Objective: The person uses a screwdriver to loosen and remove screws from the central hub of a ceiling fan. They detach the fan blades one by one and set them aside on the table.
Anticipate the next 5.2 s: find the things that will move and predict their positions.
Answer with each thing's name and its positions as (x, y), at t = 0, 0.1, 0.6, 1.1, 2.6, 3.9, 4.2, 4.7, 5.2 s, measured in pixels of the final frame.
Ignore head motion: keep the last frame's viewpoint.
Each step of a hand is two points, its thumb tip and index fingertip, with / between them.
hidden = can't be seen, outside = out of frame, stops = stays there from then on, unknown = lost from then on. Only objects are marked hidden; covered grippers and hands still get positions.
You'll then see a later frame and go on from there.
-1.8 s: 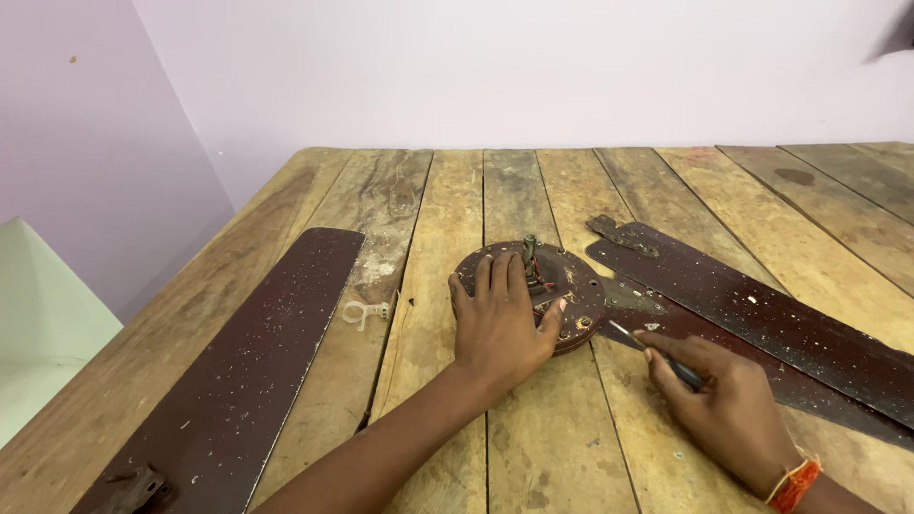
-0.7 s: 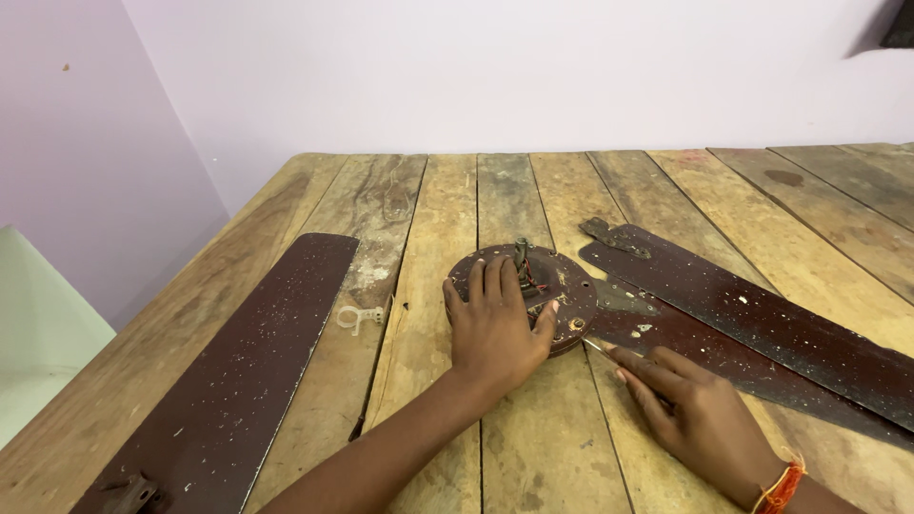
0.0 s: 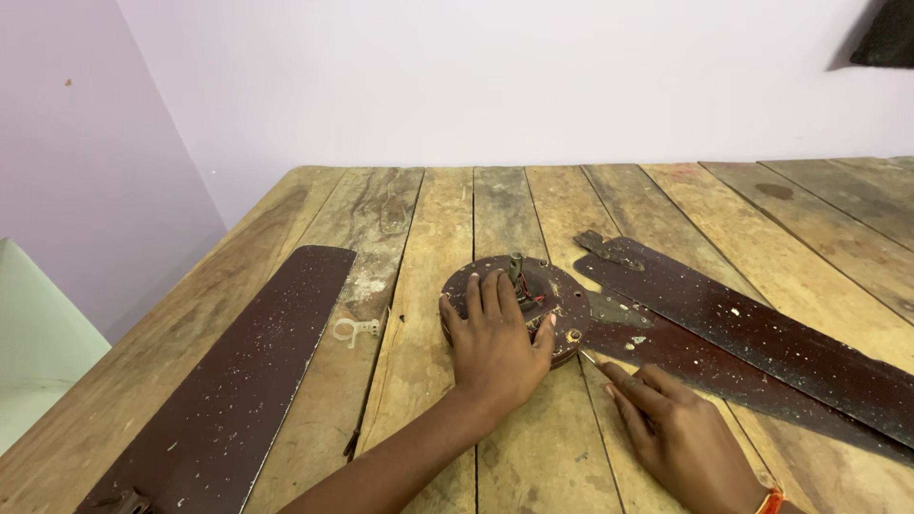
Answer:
round dark brown ceiling fan motor hub: (516, 311) (515, 312) (516, 313) (517, 314) (517, 317) (541, 354) (544, 354) (531, 351) (531, 351)
blue-grey screwdriver with red cap: (620, 383) (619, 383) (619, 387) (616, 391) (594, 335) (618, 390) hidden hidden hidden
left hand: (546, 321)/(496, 278) (545, 323)/(497, 278) (546, 324)/(497, 279) (546, 326)/(497, 280) (477, 283)/(464, 284) (517, 334)/(515, 305) (518, 332)/(510, 310) (530, 349)/(504, 316) (529, 354)/(504, 316)
right hand: (612, 400)/(603, 361) (610, 401)/(600, 360) (610, 408)/(598, 366) (608, 411)/(595, 374) (567, 334)/(570, 357) (624, 408)/(620, 380) (599, 393)/(565, 363) (605, 387)/(573, 368) (592, 390)/(557, 360)

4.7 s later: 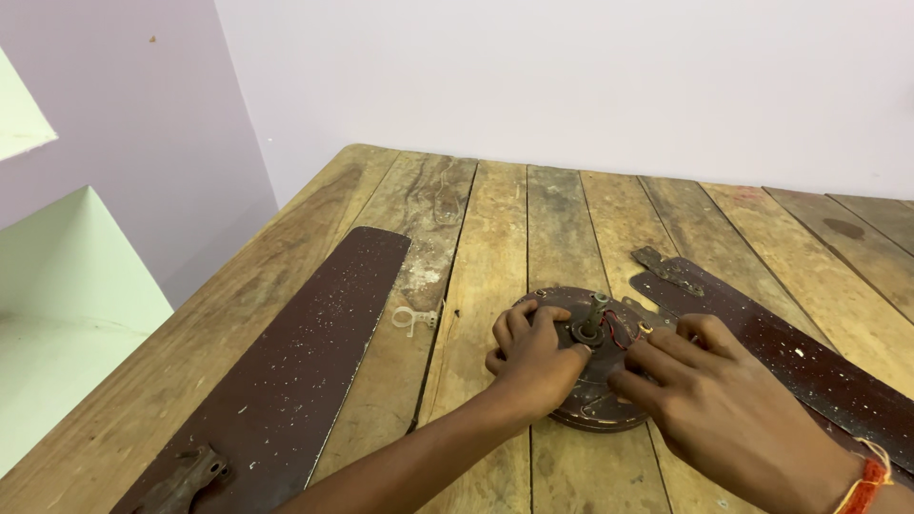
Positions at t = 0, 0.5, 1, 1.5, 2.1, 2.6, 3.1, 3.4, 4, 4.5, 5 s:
blue-grey screwdriver with red cap: hidden hidden hidden hidden hidden (709, 392) (736, 356) (713, 351) (673, 346) (676, 309) (651, 302)
left hand: (589, 355)/(562, 319) (587, 360)/(562, 319) (586, 359)/(563, 319) (585, 364)/(565, 320) (586, 364)/(566, 322) (582, 362)/(563, 320) (585, 361)/(565, 320) (585, 362)/(566, 321) (575, 352)/(570, 319) stops
right hand: (664, 403)/(631, 379) (654, 404)/(619, 370) (629, 406)/(627, 375) (632, 405)/(598, 376) (647, 392)/(622, 389) (710, 418)/(723, 387) (772, 372)/(734, 353) (717, 376)/(706, 342) (665, 357)/(655, 340) (682, 324)/(671, 299) (661, 320)/(651, 291)

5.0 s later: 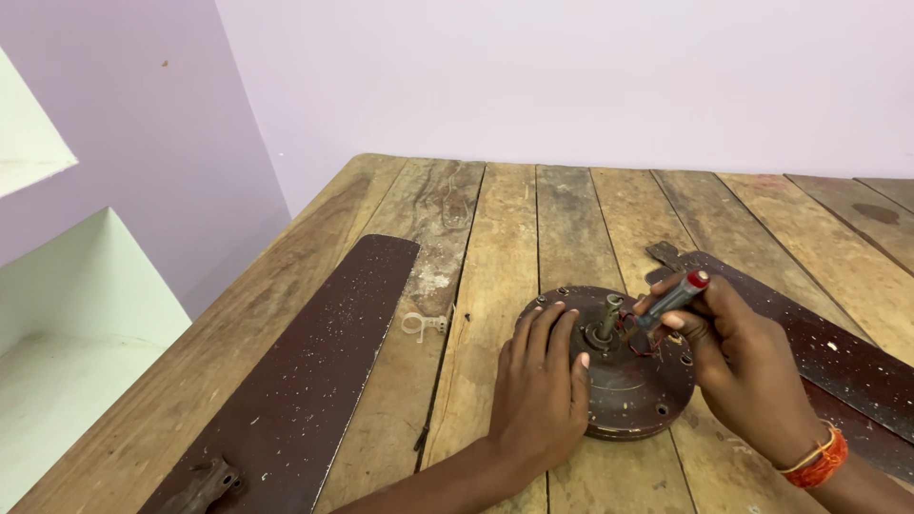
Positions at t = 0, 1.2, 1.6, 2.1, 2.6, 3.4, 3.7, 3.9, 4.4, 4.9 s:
blue-grey screwdriver with red cap: (664, 304) (658, 306) (646, 316) (640, 304) (649, 303) (687, 350) (678, 358) (678, 368) (665, 354) (664, 356)
left hand: (582, 361)/(567, 315) (582, 362)/(574, 324) (582, 363)/(573, 322) (582, 364)/(572, 323) (588, 373)/(573, 327) (560, 353)/(569, 342) (555, 353)/(564, 342) (549, 341)/(560, 338) (582, 376)/(580, 327) (577, 359)/(587, 327)
right hand: (676, 322)/(664, 292) (666, 326)/(657, 295) (664, 338)/(645, 300) (633, 332)/(655, 301) (649, 322)/(641, 302) (694, 364)/(674, 346) (671, 374)/(667, 361) (672, 378)/(683, 368) (663, 371)/(633, 333) (678, 375)/(658, 342)

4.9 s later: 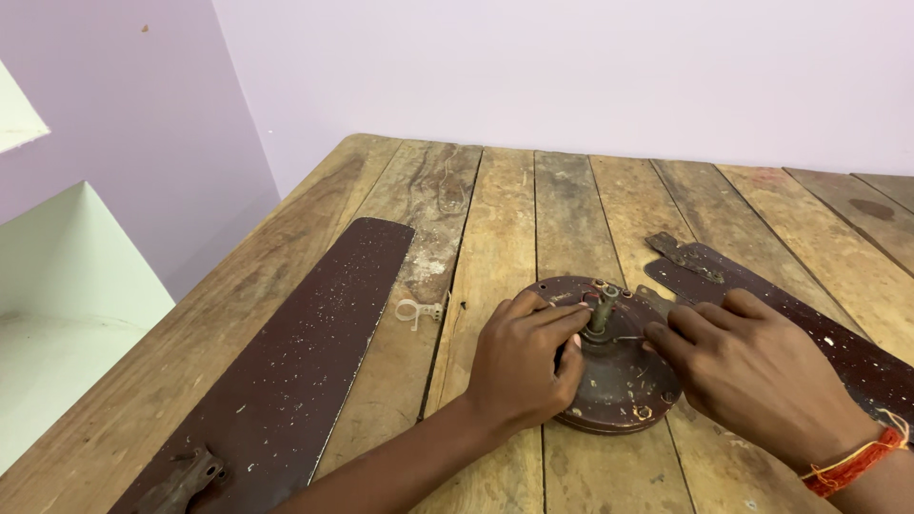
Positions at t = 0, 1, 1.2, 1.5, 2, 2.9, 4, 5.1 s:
left hand: (575, 344)/(586, 310) (563, 344)/(583, 305) (563, 345)/(584, 307) (563, 345)/(581, 306) (563, 344)/(582, 304) (556, 346)/(581, 303) (563, 343)/(582, 299) (564, 346)/(581, 299)
right hand: (676, 360)/(656, 326) (670, 349)/(642, 311) (680, 359)/(656, 321) (689, 358)/(660, 324) (701, 376)/(666, 329) (680, 368)/(656, 326) (654, 362)/(669, 358) (683, 368)/(650, 329)

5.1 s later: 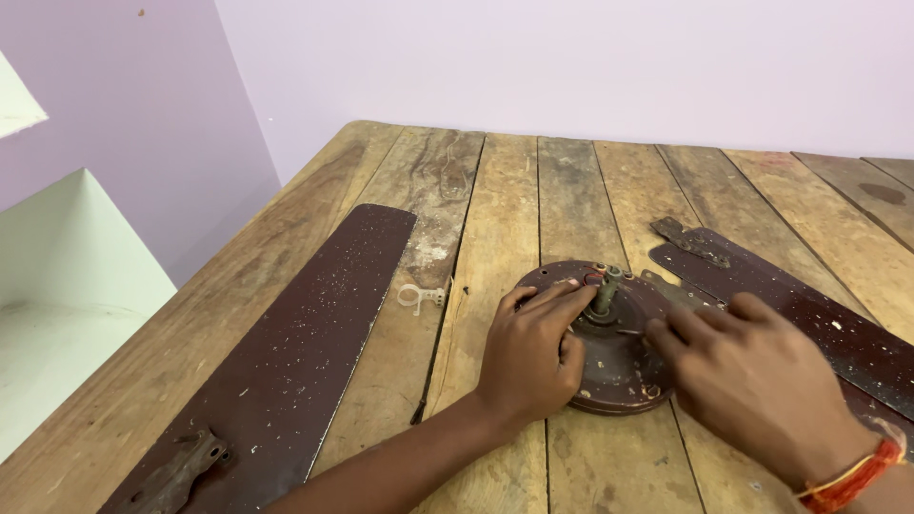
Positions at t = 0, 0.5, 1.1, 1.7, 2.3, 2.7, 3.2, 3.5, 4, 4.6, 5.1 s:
blue-grey screwdriver with red cap: (663, 336) (667, 328) (659, 330) (652, 333) (678, 312) (663, 326) (652, 329) (660, 320) (660, 311) (669, 318) (669, 320)
left hand: (569, 336)/(587, 289) (570, 335)/(589, 288) (569, 334)/(587, 289) (585, 344)/(585, 288) (587, 345)/(588, 289) (586, 349)/(586, 288) (586, 348)/(584, 291) (584, 350)/(583, 292) (584, 351)/(584, 290) (583, 337)/(586, 293) (604, 328)/(578, 277)
right hand: (688, 359)/(655, 320) (691, 347)/(667, 314) (679, 360)/(656, 314) (666, 361)/(650, 313) (670, 314)/(688, 317) (665, 343)/(671, 323) (651, 340)/(651, 312) (677, 345)/(665, 314) (652, 322)/(652, 300) (662, 336)/(655, 313) (654, 329)/(651, 307)

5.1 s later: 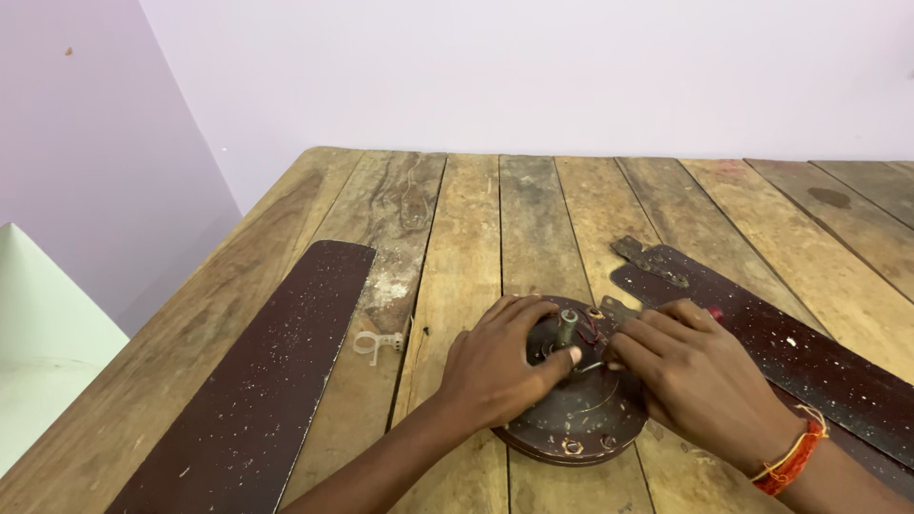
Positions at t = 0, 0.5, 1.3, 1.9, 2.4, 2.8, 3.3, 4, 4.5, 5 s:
blue-grey screwdriver with red cap: (633, 350) (631, 354) (633, 359) (595, 408) (626, 363) (624, 362) (629, 360) (623, 352) stops
left hand: (569, 363)/(541, 306) (572, 345)/(555, 317) (572, 345)/(557, 314) (568, 340)/(549, 307) (572, 341)/(550, 309) (569, 341)/(548, 309) (570, 345)/(560, 315) stops
right hand: (618, 360)/(614, 337) (655, 356)/(610, 336) (646, 379)/(617, 352) (610, 420)/(581, 403) (633, 390)/(622, 347) (634, 384)/(612, 341) (640, 377)/(619, 349) (641, 370)/(614, 350) (637, 369)/(613, 357) (620, 375)/(605, 356)

